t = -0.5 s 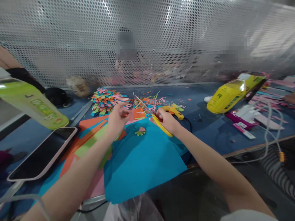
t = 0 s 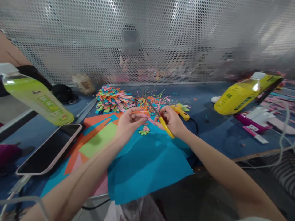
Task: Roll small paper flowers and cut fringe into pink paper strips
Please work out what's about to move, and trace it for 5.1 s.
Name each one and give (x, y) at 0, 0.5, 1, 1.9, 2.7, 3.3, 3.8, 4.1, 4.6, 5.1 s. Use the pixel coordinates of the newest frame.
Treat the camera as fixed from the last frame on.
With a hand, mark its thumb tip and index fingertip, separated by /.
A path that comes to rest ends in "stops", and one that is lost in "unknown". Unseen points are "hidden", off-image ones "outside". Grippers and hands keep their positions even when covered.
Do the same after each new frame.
pink paper strip: (153, 122) (138, 109) (131, 105) (131, 105) (131, 106) (132, 106) (133, 106) (134, 106) (135, 108) (138, 108)
left hand: (148, 118)/(141, 110) (144, 113)/(135, 107) (136, 109)/(126, 104) (135, 108)/(126, 104) (135, 108)/(126, 105) (136, 108)/(127, 107) (137, 109)/(130, 107) (138, 110)/(132, 108) (140, 110)/(132, 107) (142, 112)/(132, 107)
right hand: (154, 125)/(161, 115) (155, 123)/(162, 115) (153, 129)/(158, 123) stops

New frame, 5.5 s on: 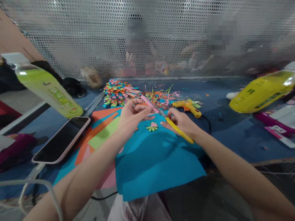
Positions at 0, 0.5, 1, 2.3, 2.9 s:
yellow-handled scissors: (168, 120) (168, 119) (173, 112) (171, 119) (172, 117)
left hand: (155, 108)/(143, 102) (156, 109)/(145, 103) (153, 110)/(146, 108) (150, 107)/(144, 98) (149, 111)/(146, 102)
right hand: (160, 125)/(170, 120) (159, 123)/(170, 120) (167, 114)/(177, 111) (164, 123)/(171, 118) (168, 120)/(177, 114)

